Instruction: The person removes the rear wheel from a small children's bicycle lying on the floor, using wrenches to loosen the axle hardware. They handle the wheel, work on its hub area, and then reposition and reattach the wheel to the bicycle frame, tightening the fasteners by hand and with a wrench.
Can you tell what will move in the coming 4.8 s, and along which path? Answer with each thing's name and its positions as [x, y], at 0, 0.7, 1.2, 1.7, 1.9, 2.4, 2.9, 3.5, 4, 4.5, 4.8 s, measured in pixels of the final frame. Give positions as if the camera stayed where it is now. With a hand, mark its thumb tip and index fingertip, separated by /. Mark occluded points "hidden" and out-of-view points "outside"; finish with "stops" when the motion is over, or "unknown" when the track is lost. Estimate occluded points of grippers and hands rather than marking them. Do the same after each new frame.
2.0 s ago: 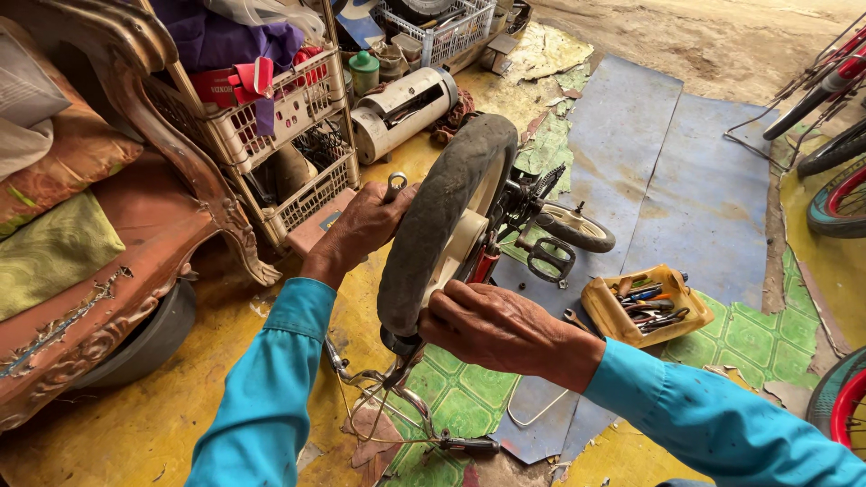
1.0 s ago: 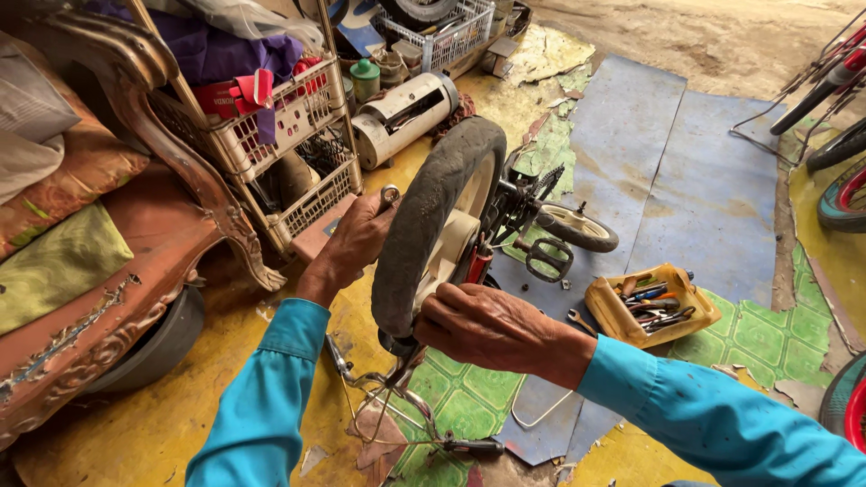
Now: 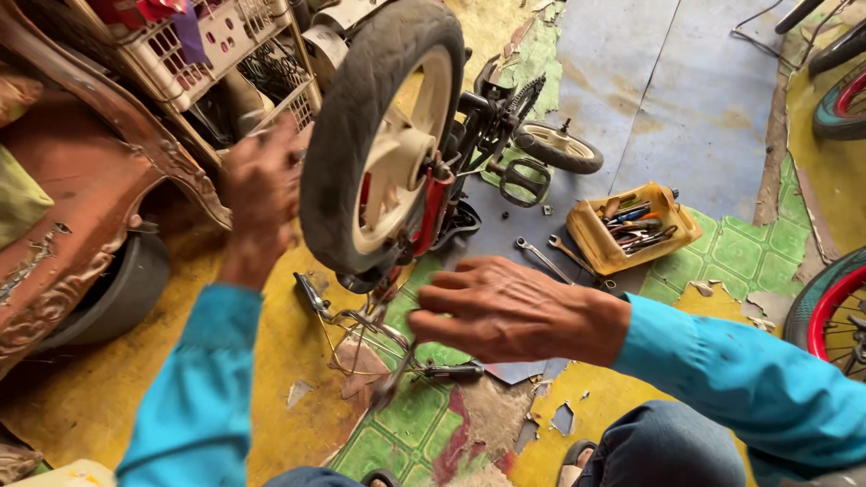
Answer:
silver combination wrench: [398, 244] [463, 350] [512, 329] [500, 357] stops
dark combination wrench: [394, 377] [555, 330] [563, 340] stops
left hand: [280, 127]/[292, 152] [458, 360]/[440, 369] [515, 338]/[504, 342] [562, 258]/[561, 260] [428, 124]/[423, 109] [342, 126]/[347, 128] [349, 136]/[351, 140] [342, 129]/[349, 139] [342, 130]/[346, 135] stops
right hand: [433, 337]/[438, 322] [564, 328]/[567, 328] [568, 333]/[569, 331] [547, 193]/[545, 195] [466, 177]/[475, 182] [448, 171]/[462, 186] [445, 171]/[448, 183] [442, 177]/[454, 180] [438, 185]/[461, 180] [439, 187]/[462, 173] [441, 175]/[455, 178]

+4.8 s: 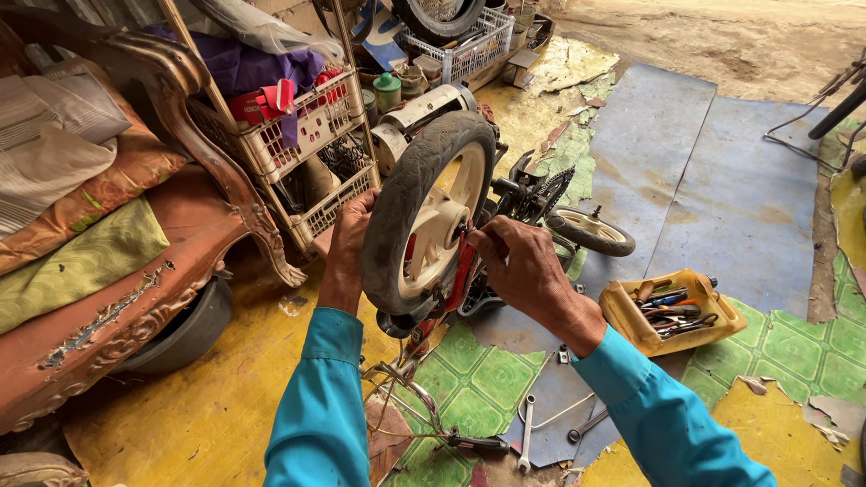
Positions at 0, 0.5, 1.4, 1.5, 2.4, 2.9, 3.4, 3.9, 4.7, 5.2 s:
bicycle wheel with cream spokes and black tire: [429, 214] [429, 213] [429, 213] [429, 214] [429, 213] [449, 196] [431, 202] stops
left hand: [398, 201]/[399, 202] [397, 201]/[401, 199] [396, 201]/[401, 201] [396, 201]/[400, 201] [395, 202]/[398, 202] [430, 198]/[420, 182] [475, 240]/[475, 225] stops
right hand: [473, 237]/[484, 241] [473, 237]/[489, 241] [469, 248]/[486, 237] [472, 243]/[486, 242] [477, 247]/[485, 241] [486, 249]/[482, 242] [482, 238]/[481, 240] [481, 248]/[486, 238] stops

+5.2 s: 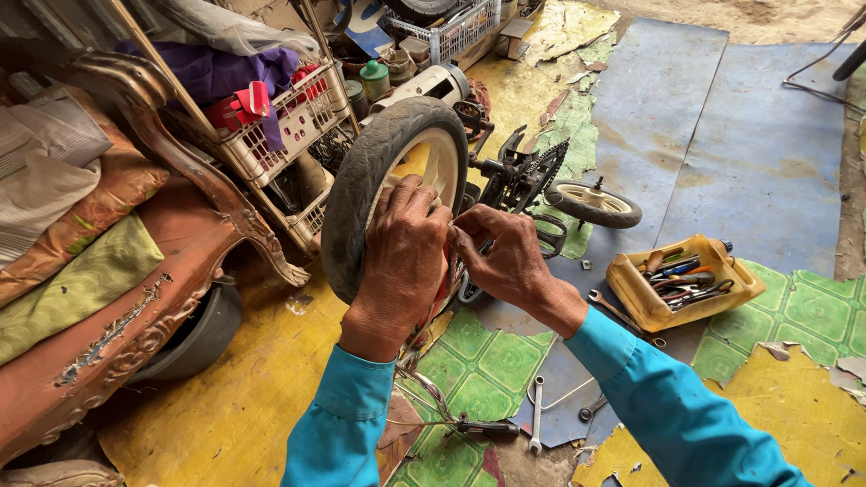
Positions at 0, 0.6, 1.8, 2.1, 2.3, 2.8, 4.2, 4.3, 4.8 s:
left hand: [441, 228]/[442, 218] [316, 171]/[313, 163] [375, 199]/[379, 191] stops

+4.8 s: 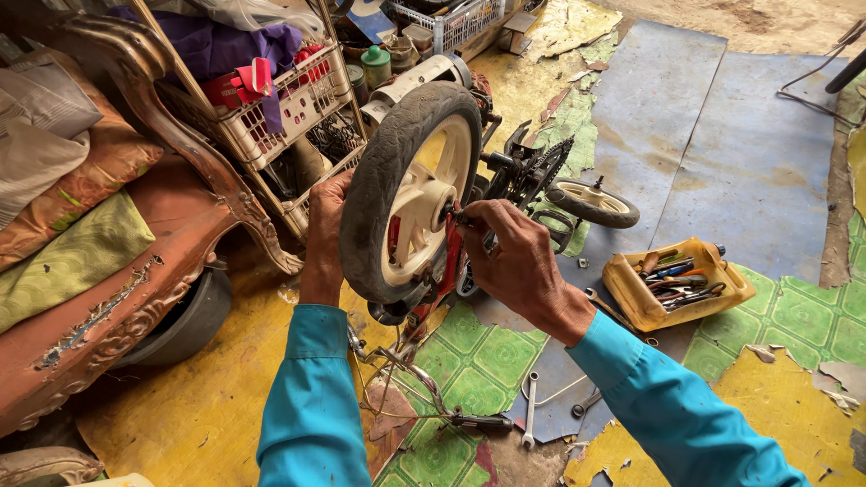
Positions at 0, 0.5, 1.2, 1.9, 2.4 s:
left hand: [384, 183]/[388, 175] [383, 183]/[388, 174] [385, 184]/[389, 175] [385, 184]/[389, 174] [339, 151]/[346, 150]
right hand: [464, 227]/[467, 215] [460, 220]/[469, 212] [460, 228]/[469, 209] [465, 226]/[465, 214] [496, 221]/[477, 205]

